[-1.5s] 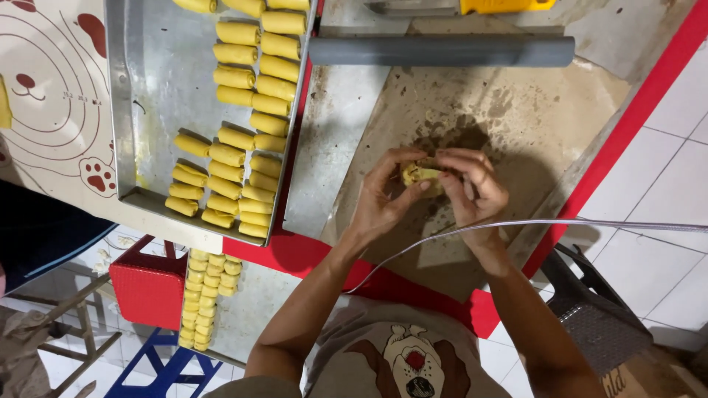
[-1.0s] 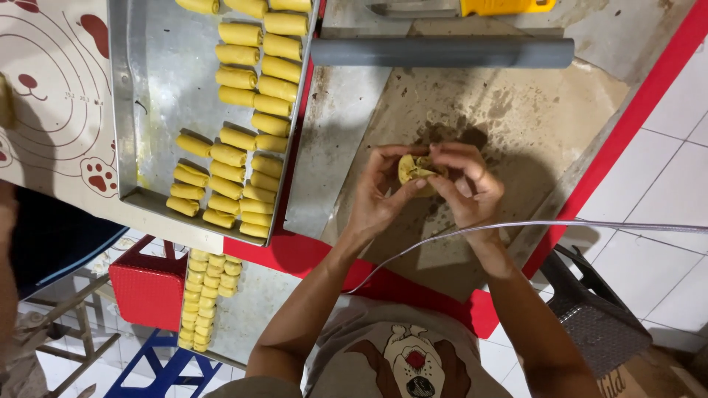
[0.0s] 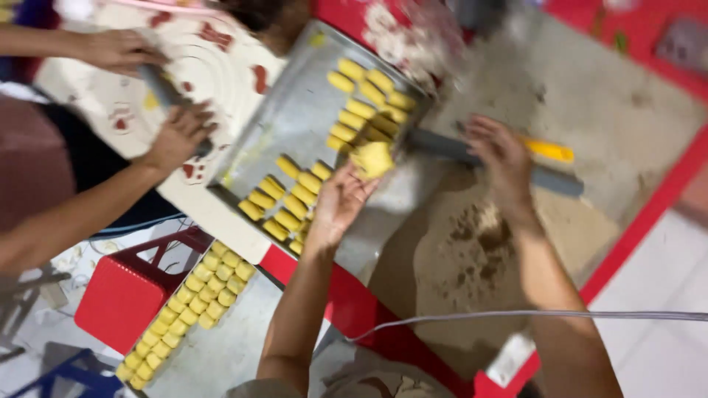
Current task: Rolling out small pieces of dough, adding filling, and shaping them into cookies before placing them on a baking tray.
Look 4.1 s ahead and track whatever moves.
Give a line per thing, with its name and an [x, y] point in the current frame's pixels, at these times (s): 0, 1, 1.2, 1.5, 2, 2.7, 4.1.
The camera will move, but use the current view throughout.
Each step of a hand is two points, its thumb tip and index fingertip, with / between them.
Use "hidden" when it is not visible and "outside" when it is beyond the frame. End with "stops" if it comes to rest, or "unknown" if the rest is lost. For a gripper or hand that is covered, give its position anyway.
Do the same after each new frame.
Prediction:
filled yellow dough ball: [372, 160] [238, 101] [237, 100] [236, 100] [75, 38] hidden hidden
crumpled stained tissue: [384, 31] [384, 31] [401, 20] [397, 12] [465, 96] [411, 212] [497, 172]
left hand: [352, 163]/[365, 157] [222, 119]/[232, 103] [219, 117]/[229, 100] [226, 116]/[234, 95] [334, 151]/[339, 128] [421, 195]/[423, 195] [456, 51]/[465, 45]
right hand: [475, 139]/[476, 117] [411, 54]/[398, 51] [408, 47]/[407, 51] [422, 12]/[420, 14] [501, 95]/[502, 89] [422, 224]/[411, 205] [493, 176]/[501, 156]

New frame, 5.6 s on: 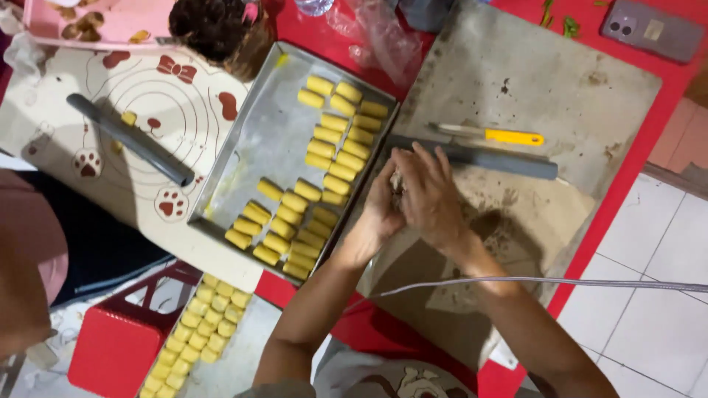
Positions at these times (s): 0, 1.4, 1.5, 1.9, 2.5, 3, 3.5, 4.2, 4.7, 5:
crumpled stained tissue: [397, 186] [355, 269] [357, 271] [373, 271] [367, 261] [367, 265] [367, 245] [461, 77] stops
left hand: [394, 152]/[417, 166] [354, 258]/[356, 237] [354, 258]/[356, 239] [374, 246]/[376, 234] [357, 229]/[373, 245] [356, 216]/[386, 225] [354, 211]/[378, 220] [299, 186]/[350, 162] [370, 229]/[362, 172] [355, 253]/[352, 215]
right hand: [409, 184]/[396, 150] [402, 282]/[397, 259] [401, 284]/[395, 263] [365, 304]/[355, 288] [363, 292]/[359, 292] [363, 296]/[346, 274] [365, 270]/[348, 249] [467, 82]/[461, 54] [425, 201]/[440, 145] [451, 235]/[466, 191]

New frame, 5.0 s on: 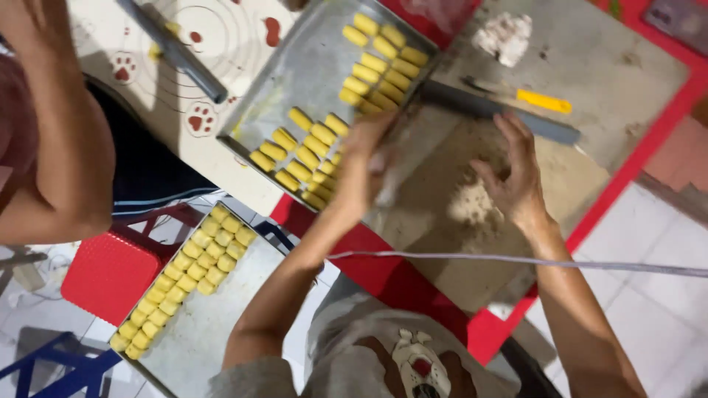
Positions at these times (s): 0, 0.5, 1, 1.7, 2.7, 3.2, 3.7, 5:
yellow-handled knife: [518, 94] [518, 94] [518, 94] [518, 94] [311, 41] [268, 10] stops
grey pipe rolling pin: [500, 113] [500, 113] [500, 113] [500, 113] [500, 113] [500, 113] [500, 113] [537, 211]
stained brown paper sheet: [481, 199] [481, 199] [490, 189] [476, 174] [491, 175] stops
left hand: [391, 150]/[393, 114] [362, 212]/[369, 199] [421, 210]/[421, 193] [421, 180]/[427, 162] [322, 137]/[328, 126] [286, 123]/[286, 104] [317, 65]/[327, 50] [428, 154]/[428, 149]
right hand: [477, 157]/[501, 112] [538, 222]/[552, 204] [539, 193]/[556, 177] [558, 118]/[561, 99] [340, 66]/[337, 49] [285, 40]/[284, 23] [405, 97]/[394, 69] [535, 243]/[557, 230]

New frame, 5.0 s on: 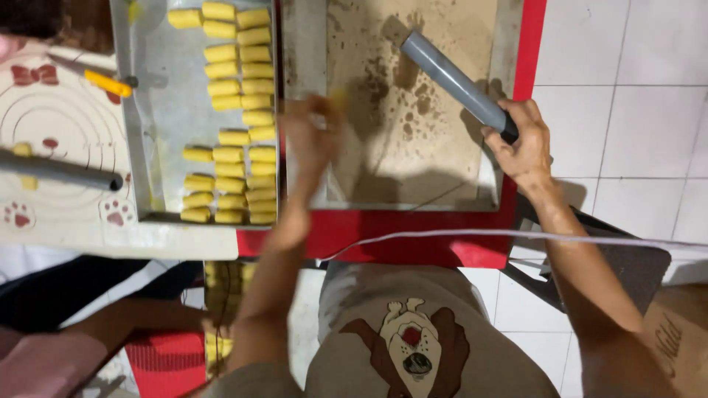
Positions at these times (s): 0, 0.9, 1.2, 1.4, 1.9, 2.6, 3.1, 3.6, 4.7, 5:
grey pipe rolling pin: [470, 96] [454, 126] [442, 129] [439, 132] [436, 128] [434, 130] [432, 129] [429, 127] [429, 120] [428, 116]
small yellow dough piece: [335, 104] [410, 122] stops
left hand: [330, 112]/[326, 109] [410, 150]/[399, 137] [394, 135]/[397, 111] [392, 139]/[394, 116] [396, 137]/[393, 109] [405, 131]/[432, 87] [405, 130]/[397, 90] [403, 126]/[399, 91] [398, 99]/[390, 63] [396, 89]/[392, 52]
right hand: [486, 129]/[498, 103] [464, 143]/[467, 117] [451, 145]/[453, 119] [449, 150]/[447, 123] [449, 145]/[446, 119] [447, 142]/[444, 120] [445, 143]/[440, 118] [429, 138]/[444, 96] [429, 113]/[443, 77] [431, 105]/[441, 71]

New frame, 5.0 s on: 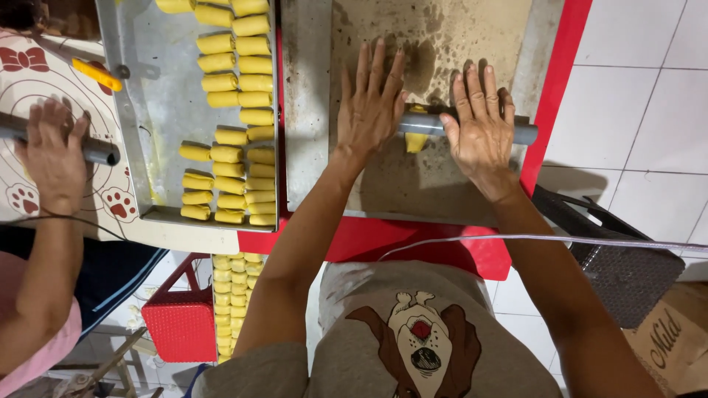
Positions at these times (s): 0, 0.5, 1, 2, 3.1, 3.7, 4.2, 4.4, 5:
grey pipe rolling pin: [438, 125] [440, 112] [447, 90] [439, 124] [438, 131] [435, 145] [433, 157] [432, 165] [430, 118]
left hand: [405, 90]/[402, 50] [412, 68]/[401, 22] [401, 98]/[411, 62] [417, 121]/[406, 98] [422, 117]/[410, 72] [414, 152]/[405, 110] [404, 172]/[401, 138] [386, 184]/[399, 160] [410, 194]/[409, 169]
right hand: [442, 114]/[456, 75] [444, 88]/[457, 42] [442, 78]/[447, 50] [435, 138]/[444, 109] [428, 143]/[437, 102] [428, 173]/[437, 132] [440, 187]/[430, 159] [449, 195]/[428, 174] [459, 131]/[414, 117]

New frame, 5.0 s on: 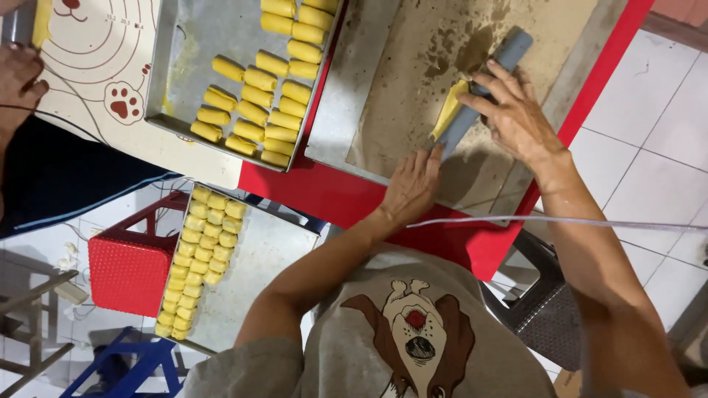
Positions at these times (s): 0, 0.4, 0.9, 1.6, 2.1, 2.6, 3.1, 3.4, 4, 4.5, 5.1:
grey pipe rolling pin: [472, 103] [457, 105] [443, 93] [458, 99] [477, 108] [468, 103] [451, 99] [435, 94] [453, 95] [462, 95] [476, 99]
left hand: [430, 172]/[438, 146] [438, 166]/[419, 127] [412, 158]/[405, 122] [450, 173]/[430, 132] [454, 192]/[463, 178] [443, 191]/[461, 165] [437, 180]/[434, 144] [428, 172]/[410, 133] [421, 178]/[430, 139] [457, 172]/[451, 132] [468, 182]/[480, 146]
right hand: [492, 124]/[459, 97] [440, 103]/[433, 67] [406, 68]/[403, 39] [436, 87]/[425, 60] [484, 109]/[472, 80] [462, 100]/[467, 75] [433, 93]/[424, 70] [400, 82]/[404, 51] [435, 79]/[432, 55] [456, 81]/[441, 61] [481, 96]/[470, 70]

